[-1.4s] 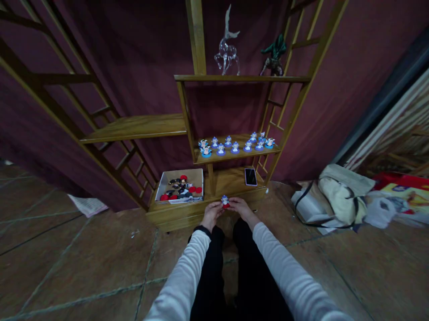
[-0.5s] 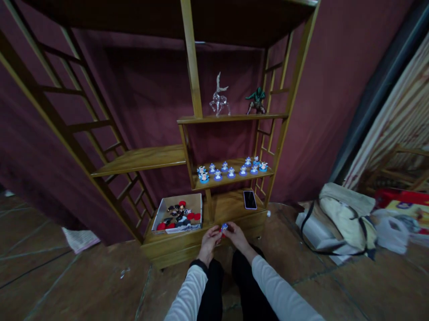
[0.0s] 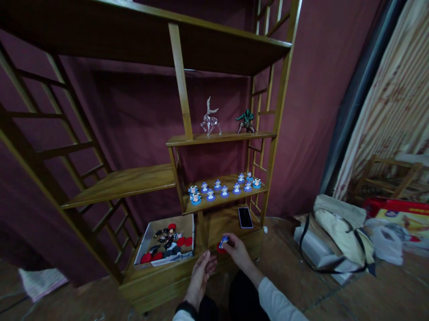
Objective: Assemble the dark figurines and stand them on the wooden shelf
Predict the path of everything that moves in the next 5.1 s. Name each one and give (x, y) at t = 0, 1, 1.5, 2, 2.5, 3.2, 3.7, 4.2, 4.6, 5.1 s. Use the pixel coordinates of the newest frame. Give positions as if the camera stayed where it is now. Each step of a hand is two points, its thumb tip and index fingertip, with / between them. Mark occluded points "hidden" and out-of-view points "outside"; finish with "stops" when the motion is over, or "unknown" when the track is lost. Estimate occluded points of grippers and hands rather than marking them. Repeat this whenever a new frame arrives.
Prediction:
blue figurine with red base: (223, 243) (230, 181) (230, 181) (230, 181) (232, 184) stops
left hand: (210, 255)/(211, 253) (207, 253)/(207, 252) (207, 254)/(208, 252) (208, 253)/(208, 252) (201, 260)/(202, 258) (162, 254)/(165, 252) (160, 244)/(163, 242) (143, 249)/(144, 247) (148, 249)/(150, 247) (167, 256)/(166, 253)
right hand: (224, 243)/(223, 234) (231, 182)/(229, 178) (230, 183)/(229, 179) (230, 183)/(228, 178) (234, 213)/(231, 209) (192, 246)/(191, 246) (179, 243)/(176, 244) (175, 251)/(172, 246) (180, 247)/(177, 245) (181, 239)/(179, 237)

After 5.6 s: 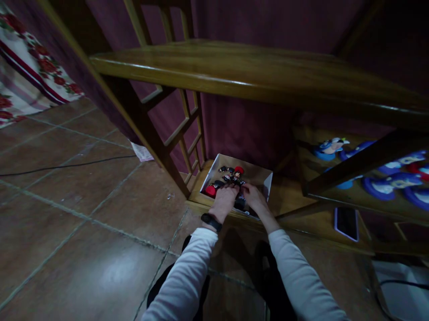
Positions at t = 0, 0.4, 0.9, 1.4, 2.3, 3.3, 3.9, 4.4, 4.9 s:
dark figurine with hair buns: hidden hidden hidden hidden (250, 187) (245, 189) (243, 189) (243, 192) (240, 186)
dark round base: hidden hidden (225, 184) (233, 187) (240, 187) (238, 192) (238, 195) (238, 198) (237, 192)
left hand: (235, 194)/(239, 191) (235, 192)/(238, 186) (224, 186)/(226, 183) (233, 185)/(232, 183) (239, 185)/(239, 184) (241, 188)/(241, 188) (241, 188)/(237, 189) (242, 192)/(237, 191) (238, 188)/(236, 187)
right hand: (242, 189)/(240, 188) (243, 185)/(239, 187) (237, 192)/(236, 184) (242, 183)/(243, 177) (248, 191)/(245, 184) (247, 193)/(241, 189) (246, 193)/(239, 188) (243, 196)/(236, 187) (242, 189)/(242, 188)

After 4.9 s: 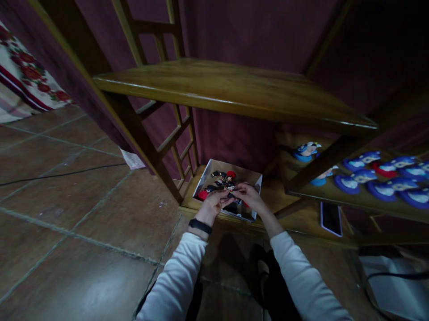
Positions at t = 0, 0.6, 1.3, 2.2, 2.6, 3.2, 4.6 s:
dark figurine with hair buns: (232, 189) (234, 191) (231, 190) (232, 190) (238, 191) (243, 194) (233, 195)
left hand: (230, 191)/(228, 191) (231, 193)/(229, 192) (229, 191)/(227, 191) (231, 190)/(231, 190) (231, 195)/(234, 184) (233, 197)/(236, 186) (231, 195)/(229, 193)

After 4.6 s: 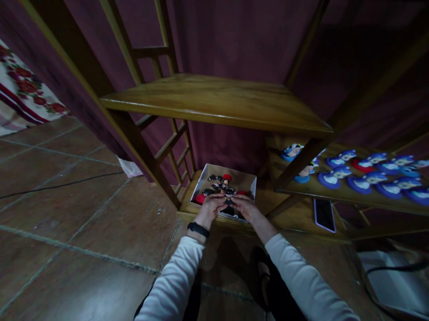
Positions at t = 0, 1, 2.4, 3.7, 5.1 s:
dark figurine with hair buns: (229, 197) (232, 216) (233, 230) (244, 243) (236, 241)
dark round base: (227, 203) (231, 224) (233, 239) hidden (230, 250)
left hand: (227, 197)/(225, 195) (229, 221)/(224, 217) (231, 238)/(228, 230) (236, 259)/(238, 243) (240, 258)/(241, 246)
right hand: (231, 198)/(231, 196) (237, 228)/(237, 213) (236, 250)/(236, 232) (235, 255)/(235, 236) (240, 255)/(239, 237)

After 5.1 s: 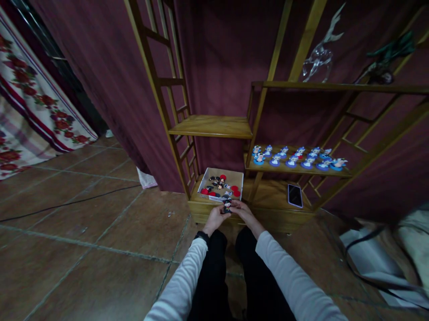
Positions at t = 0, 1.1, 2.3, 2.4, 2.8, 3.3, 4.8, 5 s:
dark figurine with hair buns: (227, 205) (227, 204) (225, 201) (228, 193) (205, 126) (179, 120) stops
dark round base: (224, 210) (223, 209) (222, 209) (225, 202) (203, 136) (179, 128) (183, 128) (183, 128)
left hand: (231, 215)/(231, 210) (232, 213)/(230, 207) (227, 215)/(222, 200) (226, 213)/(218, 198) (222, 216)/(219, 201) (219, 217)/(219, 205) (214, 214)/(216, 209) unknown
right hand: (229, 209)/(229, 203) (225, 208)/(227, 205) (225, 204)/(226, 197) (225, 197)/(226, 189) (202, 130)/(202, 121) (176, 121)/(179, 116) (195, 138)/(191, 122) (223, 177)/(219, 175)

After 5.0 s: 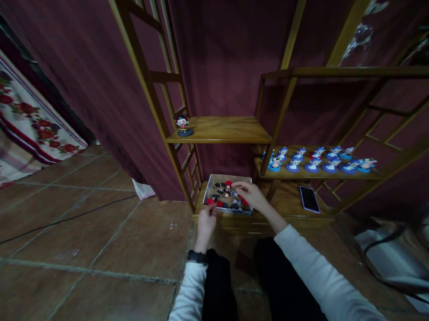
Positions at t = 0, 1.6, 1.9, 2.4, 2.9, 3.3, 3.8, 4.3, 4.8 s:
dark figurine with pale face: hidden (222, 192) (221, 191) (225, 190) (224, 191) (234, 182) (240, 180) stops

